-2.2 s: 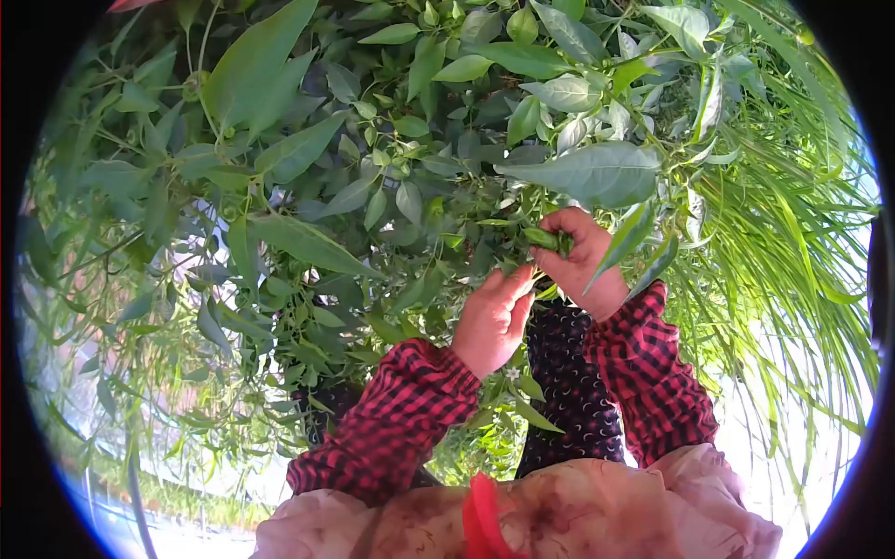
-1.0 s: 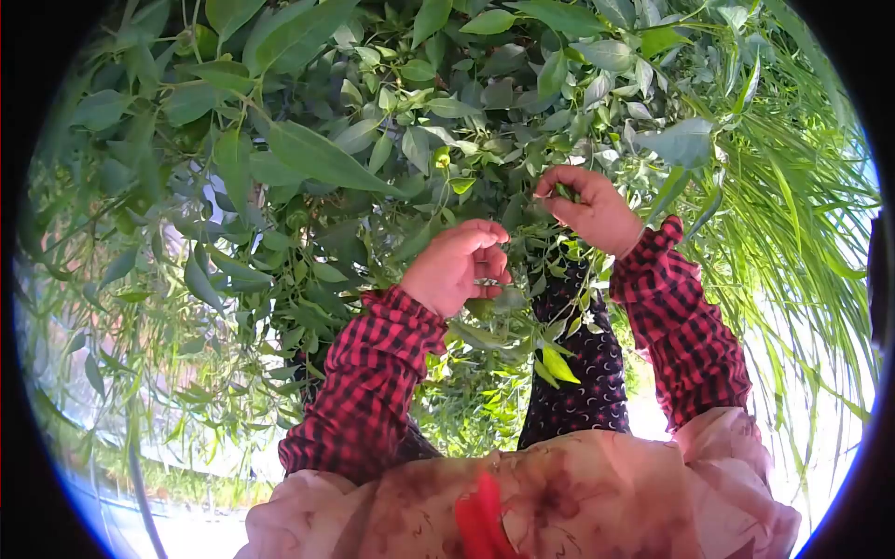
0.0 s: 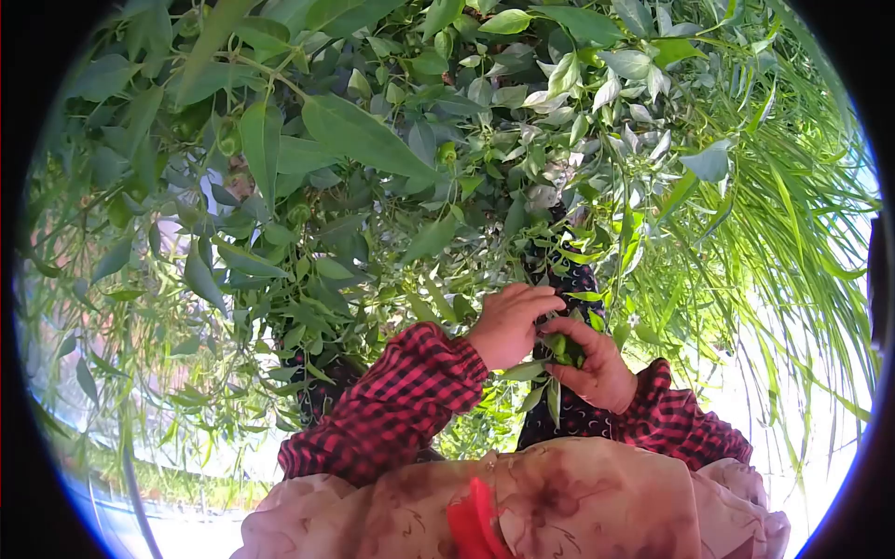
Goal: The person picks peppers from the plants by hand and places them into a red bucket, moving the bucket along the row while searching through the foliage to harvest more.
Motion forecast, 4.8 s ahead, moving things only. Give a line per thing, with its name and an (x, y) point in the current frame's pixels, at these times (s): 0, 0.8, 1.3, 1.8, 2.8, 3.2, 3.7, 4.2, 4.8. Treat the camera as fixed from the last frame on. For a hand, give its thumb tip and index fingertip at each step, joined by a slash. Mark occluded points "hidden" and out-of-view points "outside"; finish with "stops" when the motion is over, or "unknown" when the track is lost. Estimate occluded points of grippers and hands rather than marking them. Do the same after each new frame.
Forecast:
left hand: (531, 318)/(552, 299) (531, 343)/(529, 338) (532, 359)/(528, 356) (527, 361)/(523, 358) (513, 343)/(520, 331) (303, 208)/(292, 188) (290, 209)/(294, 189) (365, 205)/(362, 216) (348, 201)/(352, 210)

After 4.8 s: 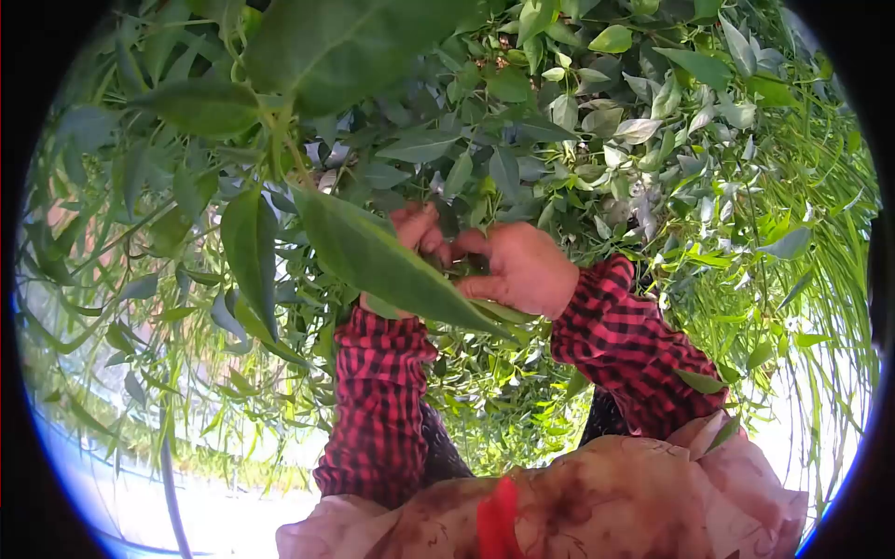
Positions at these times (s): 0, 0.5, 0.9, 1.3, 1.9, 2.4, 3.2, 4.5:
left hand: (423, 209)/(427, 219) (413, 207)/(416, 218) (426, 207)/(434, 193) (460, 221)/(458, 202) (432, 197)/(453, 194) (388, 223)/(405, 222) (366, 213)/(410, 199) (352, 216)/(405, 198)
right hand: (461, 278)/(472, 239) (493, 429)/(474, 393) unknown

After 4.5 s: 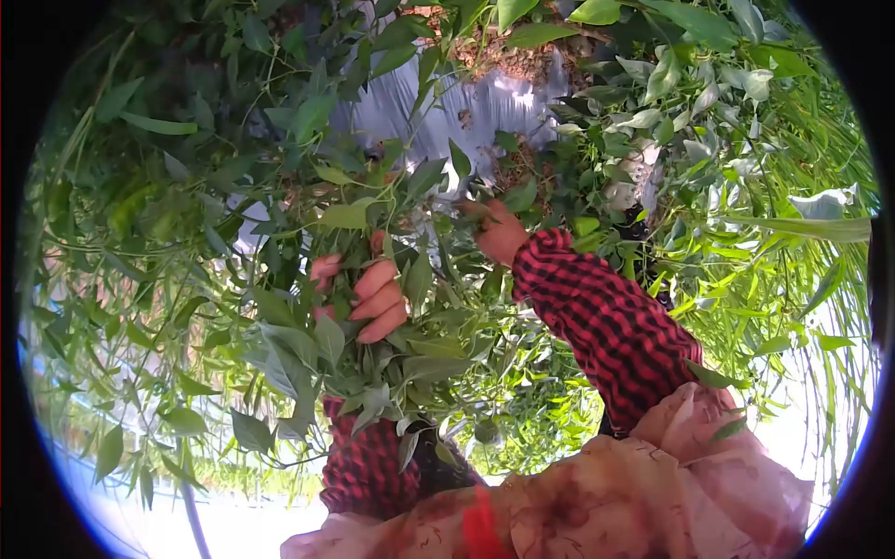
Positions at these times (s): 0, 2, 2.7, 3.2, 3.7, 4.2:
green pepper: (132, 208) (132, 208) (132, 208) (161, 276) (197, 335) (276, 288)
left hand: (333, 256)/(389, 232) (329, 260)/(350, 283) (436, 255)/(437, 224) (464, 251)/(473, 224) (465, 227)/(464, 200) (403, 223)/(410, 197)
right hand: (473, 230)/(464, 214) (466, 266)/(466, 247) unknown

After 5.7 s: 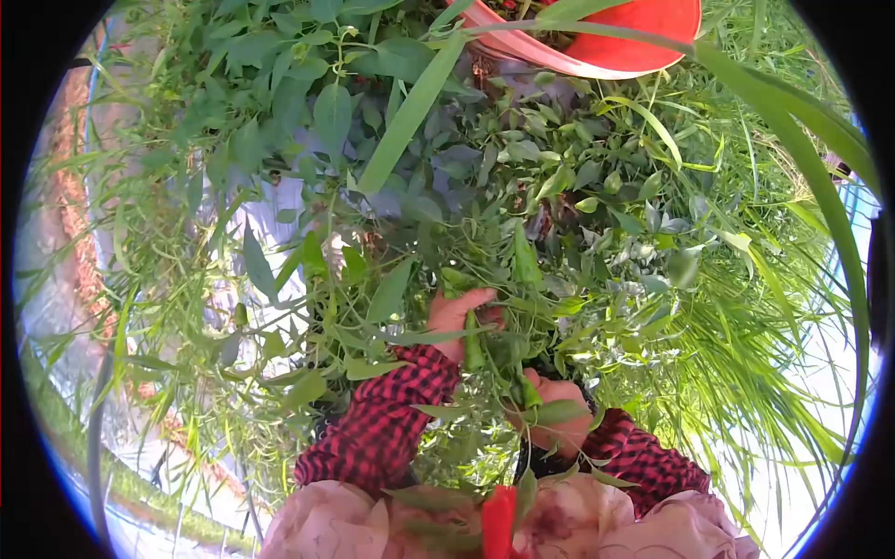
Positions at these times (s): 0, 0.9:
green pepper: (529, 391) (558, 332)
right hand: (530, 396)/(522, 384) (531, 332)/(541, 310)

